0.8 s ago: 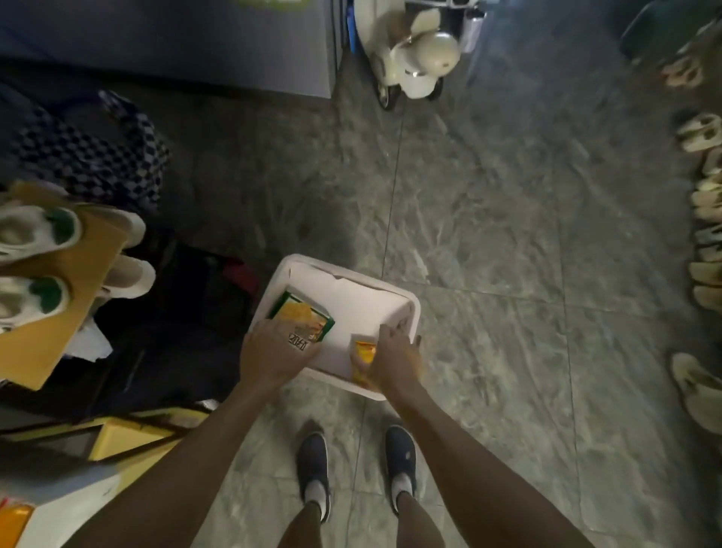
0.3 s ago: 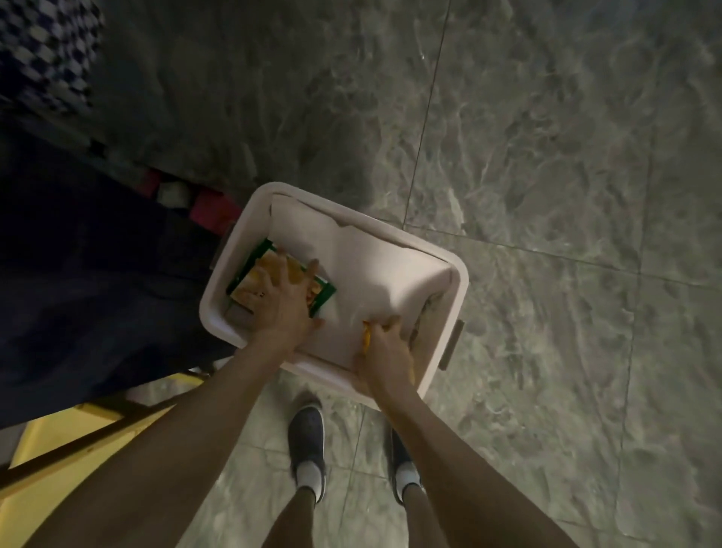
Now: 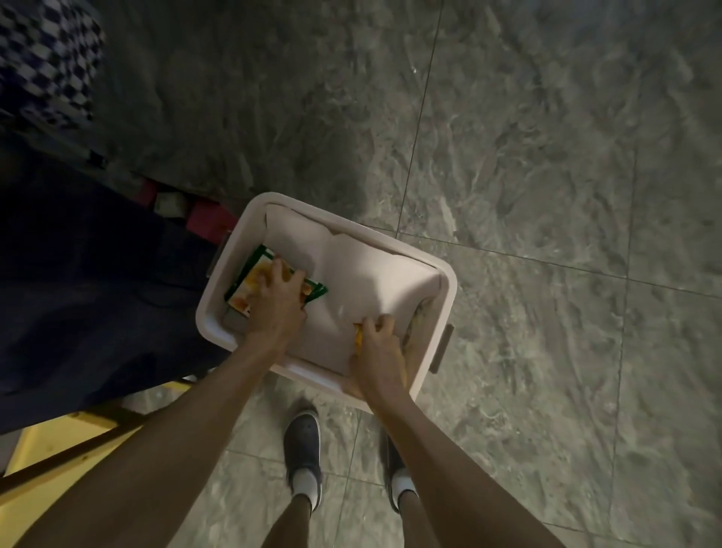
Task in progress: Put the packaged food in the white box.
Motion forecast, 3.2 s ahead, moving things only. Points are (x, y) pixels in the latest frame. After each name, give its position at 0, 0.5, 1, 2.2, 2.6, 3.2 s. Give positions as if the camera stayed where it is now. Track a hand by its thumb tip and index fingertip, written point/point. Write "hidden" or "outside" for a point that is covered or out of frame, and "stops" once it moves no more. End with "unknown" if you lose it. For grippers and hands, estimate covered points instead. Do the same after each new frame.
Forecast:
green snack packet: (272, 287) (326, 290) hidden hidden outside outside
small orange snack packet: (362, 338) (382, 306) hidden hidden outside outside
left hand: (299, 310)/(302, 277) (300, 292)/(305, 268) unknown
right hand: (366, 355)/(364, 332) (366, 328)/(386, 281) unknown

